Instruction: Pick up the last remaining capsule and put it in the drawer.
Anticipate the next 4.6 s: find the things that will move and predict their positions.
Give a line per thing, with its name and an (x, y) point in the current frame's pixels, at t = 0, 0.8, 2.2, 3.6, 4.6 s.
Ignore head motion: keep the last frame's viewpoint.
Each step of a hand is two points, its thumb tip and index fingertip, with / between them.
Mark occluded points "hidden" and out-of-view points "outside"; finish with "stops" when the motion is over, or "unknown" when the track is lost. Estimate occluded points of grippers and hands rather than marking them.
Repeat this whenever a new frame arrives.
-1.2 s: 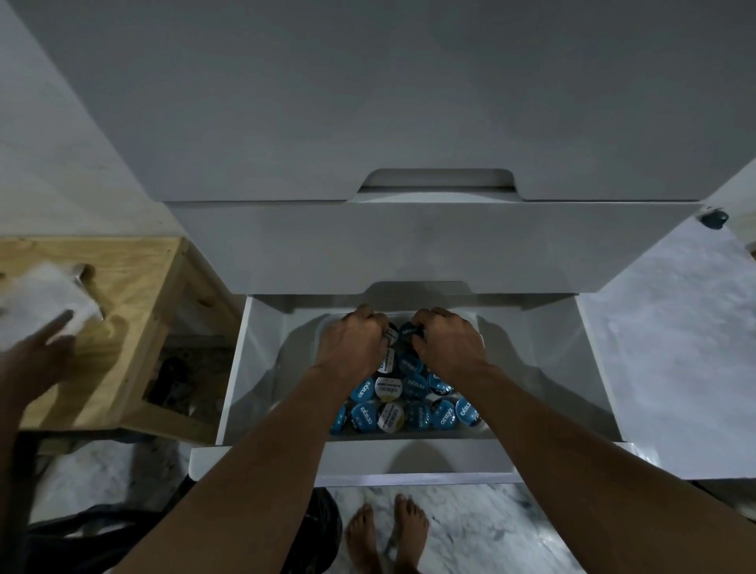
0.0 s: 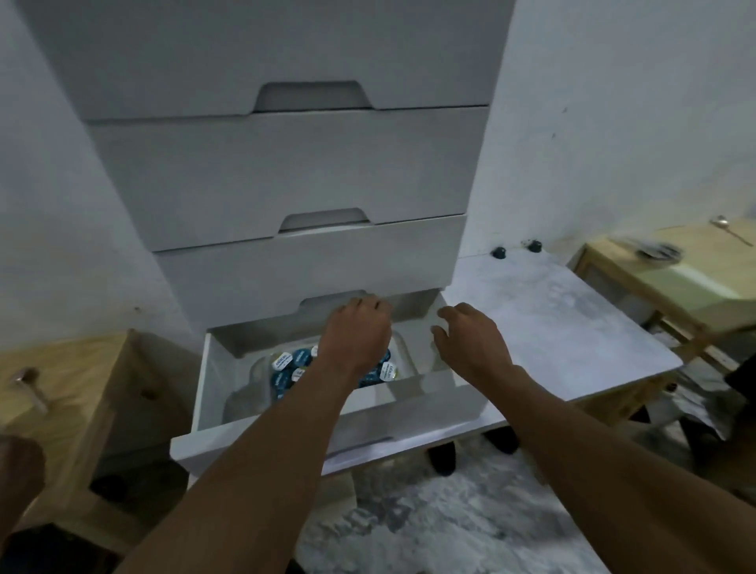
teal-lidded capsule: (499, 252) (499, 252) (502, 248) (542, 231) (518, 316)
white-lidded capsule: (534, 246) (534, 246) (539, 240) (569, 226) (563, 292)
left hand: (381, 316)/(380, 305) (575, 268)/(578, 259) (509, 265)/(509, 252) (549, 232)/(545, 224) (557, 318)/(535, 300)
right hand: (437, 323)/(441, 312) (633, 261)/(632, 247) (545, 241)/(540, 241) (569, 228)/(572, 219) (569, 303)/(559, 277)

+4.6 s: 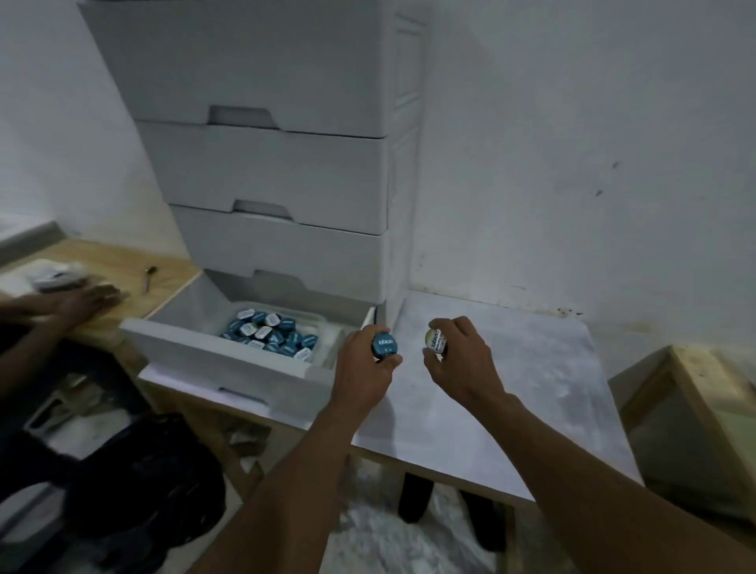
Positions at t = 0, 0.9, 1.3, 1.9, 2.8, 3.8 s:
teal-lidded capsule: (384, 346) (255, 305) (273, 307) (285, 310) (290, 315) (291, 317)
white-lidded capsule: (436, 341) (290, 314) (304, 317) (309, 317) stops
left hand: (399, 358)/(388, 331) (261, 316)/(258, 298) (277, 320)/(282, 302) (285, 324)/(295, 308) (291, 323)/(301, 309) (288, 318)/(298, 310)
right hand: (424, 350)/(431, 322) (281, 319)/(284, 301) (301, 327)/(306, 311) (305, 325)/(314, 310) (305, 329)/(312, 318) (311, 321)/(314, 321)

